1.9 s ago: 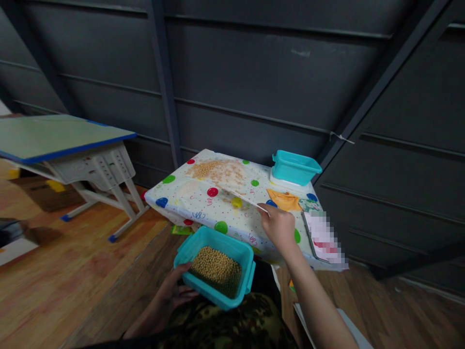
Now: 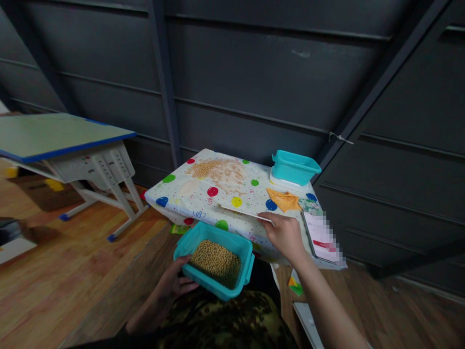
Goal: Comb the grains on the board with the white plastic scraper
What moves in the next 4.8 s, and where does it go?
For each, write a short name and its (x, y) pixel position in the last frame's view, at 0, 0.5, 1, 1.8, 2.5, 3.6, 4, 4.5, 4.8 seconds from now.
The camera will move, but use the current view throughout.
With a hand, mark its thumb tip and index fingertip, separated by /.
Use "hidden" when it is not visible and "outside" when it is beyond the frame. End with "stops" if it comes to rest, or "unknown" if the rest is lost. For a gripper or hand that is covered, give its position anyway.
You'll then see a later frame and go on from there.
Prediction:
white plastic scraper: (246, 214) (262, 223) (257, 233) (250, 225) (242, 215) (235, 205) (239, 224) (245, 192) (246, 192)
teal plastic tub of soybeans: (214, 259) (216, 257) (215, 257) (214, 256) (210, 253) (206, 252) stops
right hand: (265, 219)/(256, 216) (282, 232)/(274, 229) (281, 242)/(268, 240) (271, 232)/(262, 230) (262, 221)/(255, 220) (252, 212)/(248, 214) (260, 227)/(247, 224) (258, 199)/(257, 198) (260, 199)/(258, 198)

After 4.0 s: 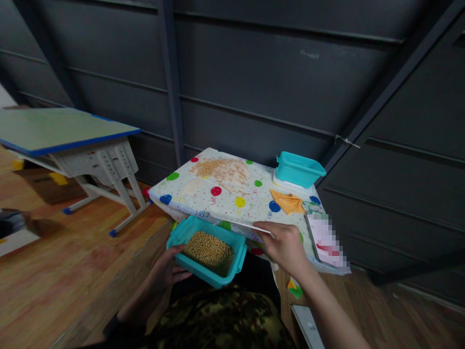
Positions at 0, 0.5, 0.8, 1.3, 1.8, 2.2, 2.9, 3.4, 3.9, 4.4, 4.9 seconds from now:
white plastic scraper: (243, 224) (249, 192) (250, 193) (259, 196) (261, 196) (258, 200) (255, 208) (257, 210) (256, 216) (254, 211) (250, 222)
left hand: (181, 246)/(180, 245) (185, 247)/(181, 246) (185, 247)/(181, 246) (183, 248)/(180, 245) (185, 247)/(181, 246) (185, 248)/(181, 246) (186, 247)/(183, 247) (188, 252)/(182, 248) (187, 249)/(182, 249) (189, 252)/(182, 249) (191, 250)/(181, 249)
right hand: (264, 228)/(251, 225) (262, 200)/(261, 199) (264, 200)/(262, 199) (272, 204)/(271, 202) (275, 205)/(274, 203) (273, 208)/(271, 206) (271, 219)/(265, 216) (274, 220)/(267, 218) (272, 223)/(265, 222) (271, 220)/(264, 219) (268, 229)/(259, 229)

